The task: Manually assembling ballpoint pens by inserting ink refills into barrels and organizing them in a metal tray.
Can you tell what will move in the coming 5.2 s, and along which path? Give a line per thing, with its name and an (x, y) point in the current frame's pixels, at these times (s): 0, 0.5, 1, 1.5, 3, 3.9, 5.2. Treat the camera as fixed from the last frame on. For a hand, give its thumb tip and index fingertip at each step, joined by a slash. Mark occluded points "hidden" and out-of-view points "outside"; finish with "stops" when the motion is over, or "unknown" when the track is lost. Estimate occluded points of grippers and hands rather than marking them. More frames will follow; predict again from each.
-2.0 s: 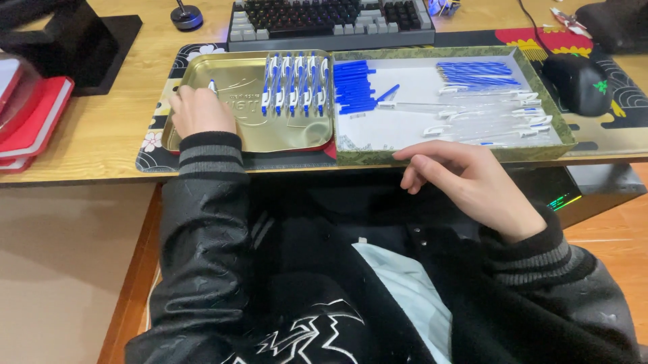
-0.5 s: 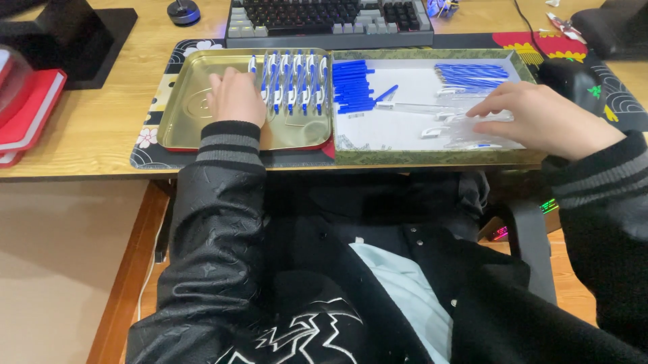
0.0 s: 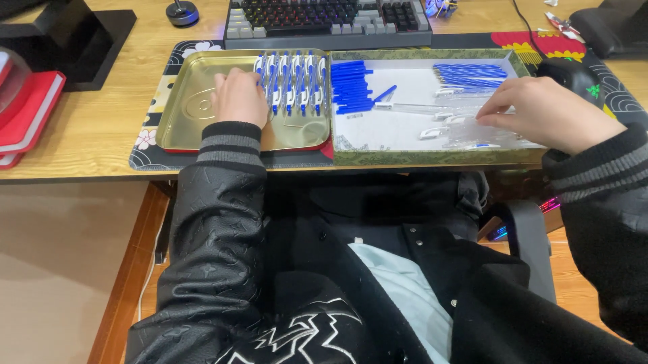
clear pen barrel with white clip: hidden (486, 108) (491, 86) (448, 55) (306, 71) (258, 95) (329, 133)
left hand: (256, 88)/(260, 82) (257, 84)/(257, 81) (260, 83)/(256, 78) (291, 61)/(291, 45) (290, 91)/(295, 71) (238, 64)/(250, 76) (355, 129)/(354, 123)
right hand: (484, 120)/(483, 122) (486, 114)/(483, 118) (484, 87)/(485, 85) (453, 50)/(447, 43) (346, 136)/(344, 132) (372, 122)/(373, 137) (365, 121)/(365, 123)

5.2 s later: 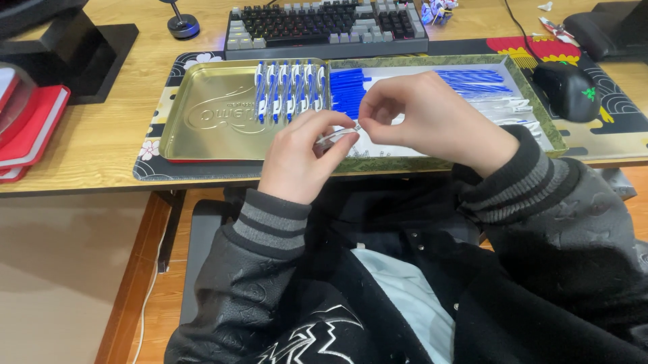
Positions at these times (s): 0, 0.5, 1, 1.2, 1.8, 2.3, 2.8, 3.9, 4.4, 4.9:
thin blue ink refill: hidden hidden hidden hidden (470, 81) (464, 65) (413, 107) (415, 113) (417, 110) (322, 145)
right hand: (362, 126)/(363, 128) (365, 122)/(365, 118) (470, 81)/(480, 86) (476, 84)/(484, 93) (484, 84)/(487, 89) (480, 70)/(482, 72) (421, 106)/(418, 107) (431, 106)/(428, 111) (428, 103)/(422, 109) (364, 82)/(347, 94)

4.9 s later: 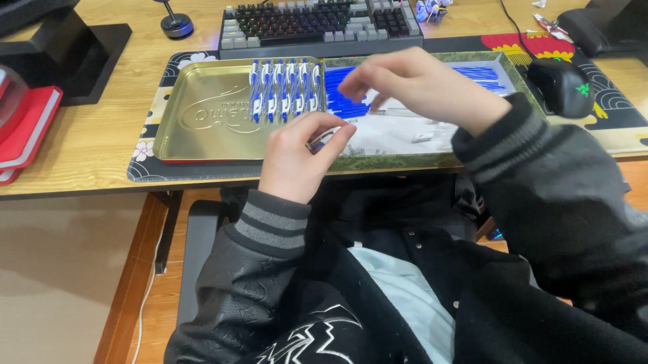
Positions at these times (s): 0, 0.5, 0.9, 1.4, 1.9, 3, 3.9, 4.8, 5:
clear pen barrel with white clip: (318, 143) (313, 139) (301, 135) (301, 134) (346, 153) (369, 171) (357, 165) (367, 170) (369, 158)
thin blue ink refill: (316, 145) (311, 142) (299, 137) (299, 137) (340, 156) hidden hidden hidden (362, 159)
blue plastic pen plunger: hidden hidden hidden (380, 66) (506, 95) (430, 142) (409, 148) (415, 157) (416, 159)
left hand: (351, 129)/(346, 129) (341, 126)/(337, 124) (328, 121)/(326, 125) (329, 123)/(327, 126) (374, 146)/(374, 144) (402, 165)/(406, 161) (389, 158)/(393, 151) (402, 171)/(405, 165) (388, 165)/(388, 159)
right hand: (357, 81)/(341, 93) (360, 115)/(362, 102) (366, 105)/(374, 110) (389, 87)/(387, 89) (506, 102)/(489, 87) (419, 151)/(426, 136) (431, 145)/(429, 136) (411, 168)/(406, 164) (428, 166)/(425, 161)

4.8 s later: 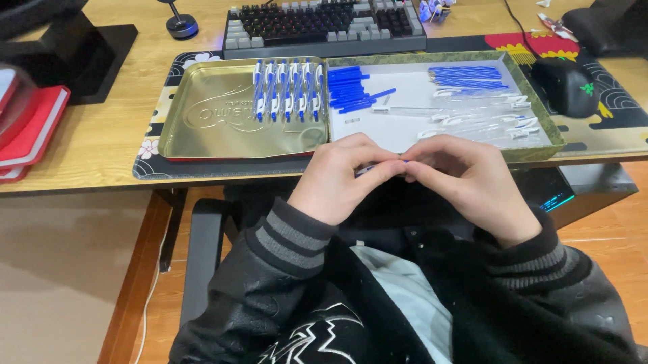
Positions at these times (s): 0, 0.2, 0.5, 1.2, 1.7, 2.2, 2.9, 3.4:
clear pen barrel with white clip: (367, 168) (369, 157) (385, 158) (399, 158) (385, 152) (329, 119) (214, 121) (221, 108)
thin blue ink refill: hidden (362, 156) (384, 158) (399, 158) hidden hidden (216, 117) (222, 104)
blue plastic pen plunger: (414, 155) (416, 158) (432, 161) (424, 152) (419, 147) (355, 102) hidden hidden
left hand: (401, 169)/(404, 163) (388, 163)/(387, 157) (396, 163)/(397, 159) (411, 162)/(413, 153) (390, 160)/(390, 151) (337, 123)/(342, 116) (206, 131)/(212, 120) (213, 121)/(220, 117)
right hand: (411, 167)/(406, 162) (427, 165)/(425, 159) (422, 157)/(408, 153) (440, 134)/(426, 92) (463, 123)/(444, 88) (452, 129)/(444, 95) (448, 126)/(443, 98) (448, 125)/(445, 100)

